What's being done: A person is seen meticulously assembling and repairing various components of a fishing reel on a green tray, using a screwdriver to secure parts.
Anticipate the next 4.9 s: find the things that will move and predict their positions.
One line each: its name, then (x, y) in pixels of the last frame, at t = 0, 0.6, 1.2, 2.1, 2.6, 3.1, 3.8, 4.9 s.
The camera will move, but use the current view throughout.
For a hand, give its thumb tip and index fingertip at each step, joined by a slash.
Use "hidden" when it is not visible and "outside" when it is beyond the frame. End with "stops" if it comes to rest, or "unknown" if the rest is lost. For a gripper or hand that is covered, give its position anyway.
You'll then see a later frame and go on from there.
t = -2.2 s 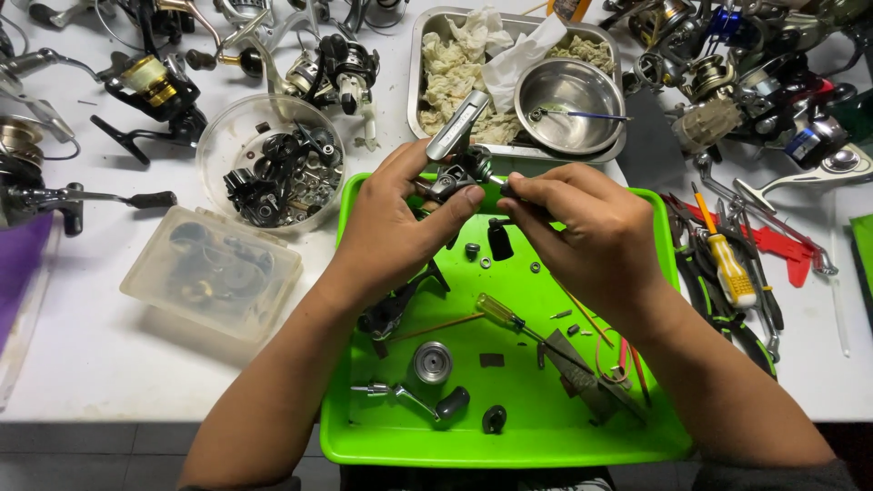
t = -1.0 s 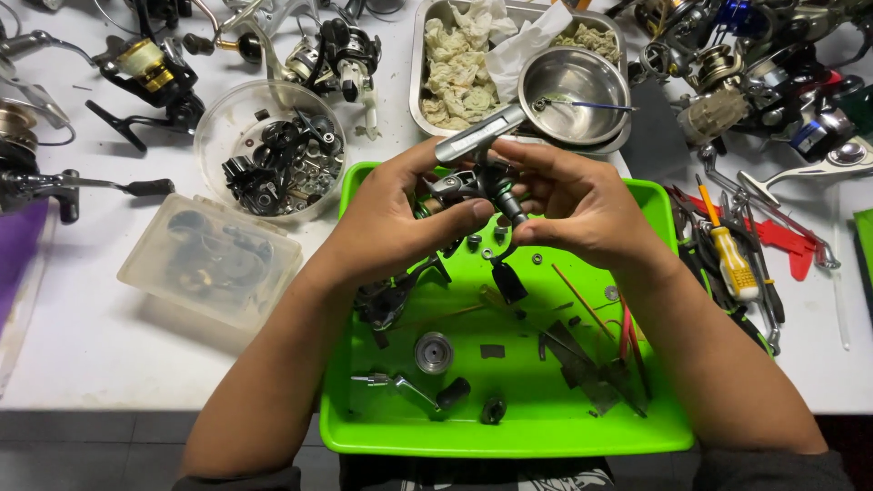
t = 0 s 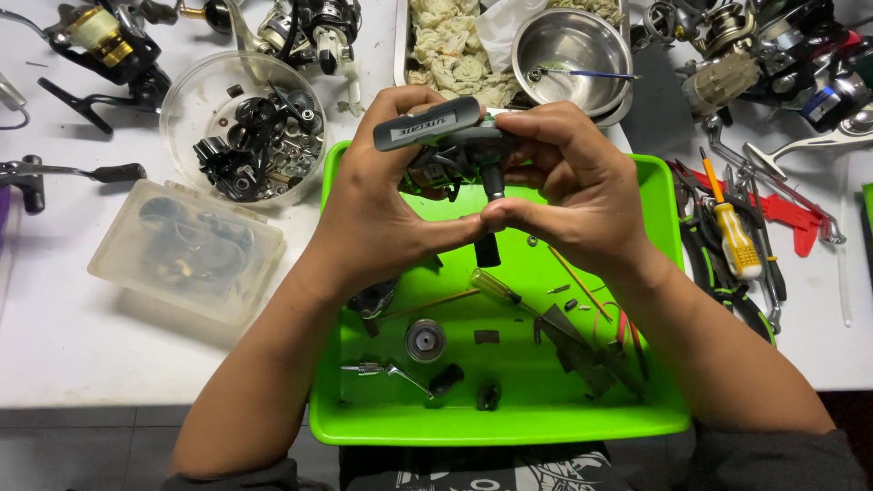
green and black spinning reel: (457, 150) (462, 165) (469, 153) (465, 148) (461, 151) (474, 155) (474, 158) (438, 117)
small dark metal screw cap: (494, 214) (494, 214) (494, 214) (494, 214) (494, 214) (528, 187) (588, 140) hidden
left hand: (492, 215)/(462, 115) (507, 225)/(490, 124) (503, 202)/(475, 128) (481, 210)/(476, 127) (478, 224)/(460, 160) (479, 210)/(486, 189) (477, 215)/(494, 198) (465, 169)/(451, 126)
right hand: (495, 216)/(505, 123) (485, 234)/(507, 141) (498, 186)/(525, 141) (534, 191)/(524, 155) (574, 121)/(574, 95) (489, 211)/(505, 200) (574, 157)/(635, 109) (475, 231)/(464, 206)

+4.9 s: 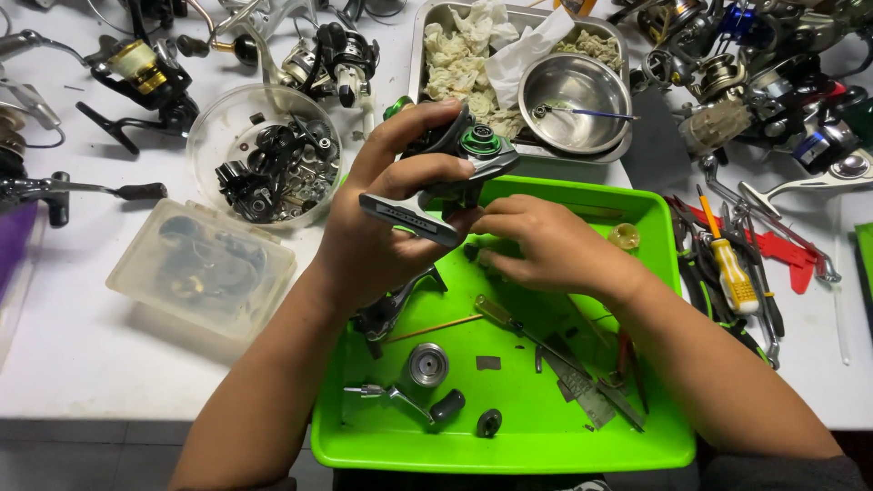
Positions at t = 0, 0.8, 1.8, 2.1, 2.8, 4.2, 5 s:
green and black spinning reel: (450, 157) (437, 147) (439, 149) (447, 156) (455, 163) (462, 188) (368, 124)
small dark metal screw cap: (472, 251) (509, 235) (509, 243) (510, 235) (512, 195) (547, 209) (493, 230)
left hand: (474, 203)/(463, 165) (469, 197)/(443, 149) (466, 199)/(443, 153) (455, 207)/(475, 190) (447, 191)/(501, 204) (447, 222)/(484, 217) (412, 179)/(365, 124)
right hand: (480, 259)/(469, 235) (519, 232)/(511, 224) (516, 256)/(495, 217) (512, 250)/(496, 218) (525, 219)/(521, 177) (542, 219)/(526, 197) (505, 243)/(493, 230)

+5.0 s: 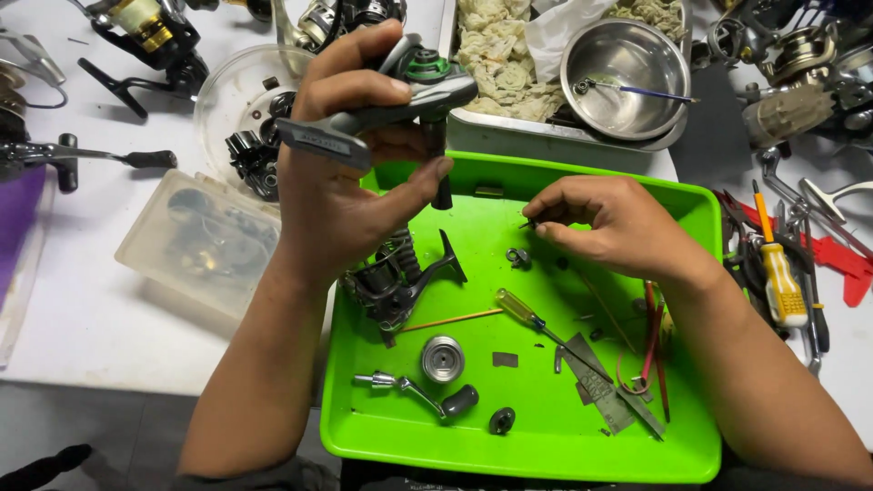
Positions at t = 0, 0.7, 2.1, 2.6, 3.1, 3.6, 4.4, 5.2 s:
green and black spinning reel: (402, 95) (488, 204) (411, 137) (432, 145) (431, 143) (444, 153) (474, 178) (474, 177)
small dark metal screw cap: (522, 258) (522, 258) (522, 258) (522, 258) (525, 259) (554, 220) (581, 147) (569, 159)
small dark metal screw cap: (533, 222) (580, 193) (523, 223) (517, 228) (503, 220) (503, 220) hidden hidden
left hand: (447, 161)/(400, 96) (478, 229)/(523, 280) (442, 201)/(446, 191) (457, 215)/(460, 201) (454, 209)/(458, 200) (455, 215)/(467, 206) (458, 216)/(495, 224) (456, 214)/(493, 225)
right hand: (539, 231)/(526, 215) (550, 213)/(542, 199) (537, 247)/(517, 210) (533, 243)/(517, 217) (529, 273)/(517, 252) (552, 235)/(550, 213) (570, 173)/(609, 102) (567, 180)/(585, 128)

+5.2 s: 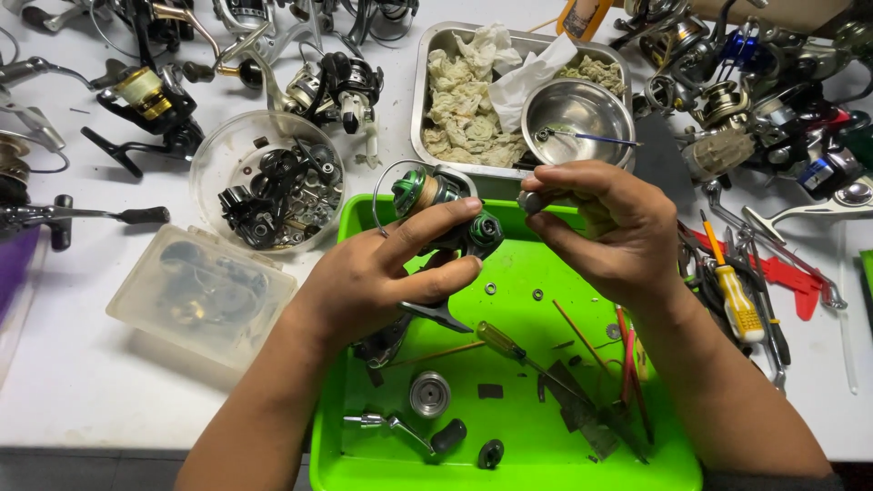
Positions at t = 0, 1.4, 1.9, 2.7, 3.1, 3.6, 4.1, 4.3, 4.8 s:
small dark metal screw cap: (529, 202) (499, 218) (502, 216) (518, 205) (524, 202) (513, 234) (504, 262) stops
small dark metal screw cap: hidden hidden hidden hidden hidden hidden hidden (524, 195) (501, 214)
left hand: (434, 254)/(467, 263) (451, 259)/(483, 252) (446, 258)/(477, 256) (419, 255)/(474, 255) (422, 253)/(470, 254) (408, 247)/(464, 252) (408, 248)/(467, 252) (410, 258)/(470, 256) (416, 257)/(473, 259)
right hand: (530, 220)/(539, 175) (505, 227)/(507, 203) (515, 233)/(513, 189) (535, 215)/(522, 184) (543, 203)/(522, 183) (507, 252)/(492, 240) (493, 230)/(491, 224) (541, 206)/(543, 186) (515, 234)/(523, 216)

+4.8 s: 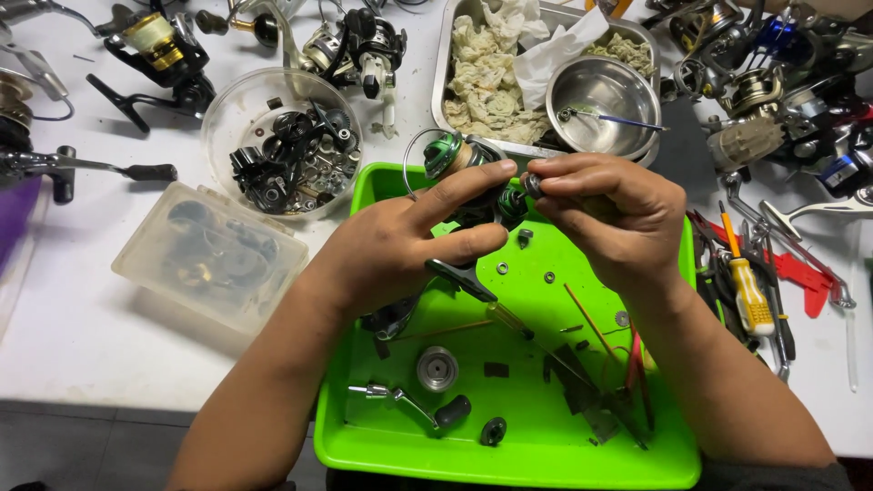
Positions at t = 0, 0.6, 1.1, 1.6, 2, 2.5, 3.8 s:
small dark metal screw cap: (532, 184) (526, 196) (526, 202) (527, 200) (529, 202) (528, 201) (522, 186)
left hand: (433, 229)/(495, 231) (434, 233)/(499, 234) (443, 235)/(500, 237) (457, 234)/(500, 234) (457, 235)/(499, 238) (463, 231)/(500, 237) (470, 235)/(497, 226)
right hand: (539, 209)/(550, 189) (533, 209)/(535, 180) (510, 223)/(530, 189) (514, 217)/(529, 191) (520, 218)/(524, 165) (512, 218)/(530, 191) (516, 231)/(536, 183)

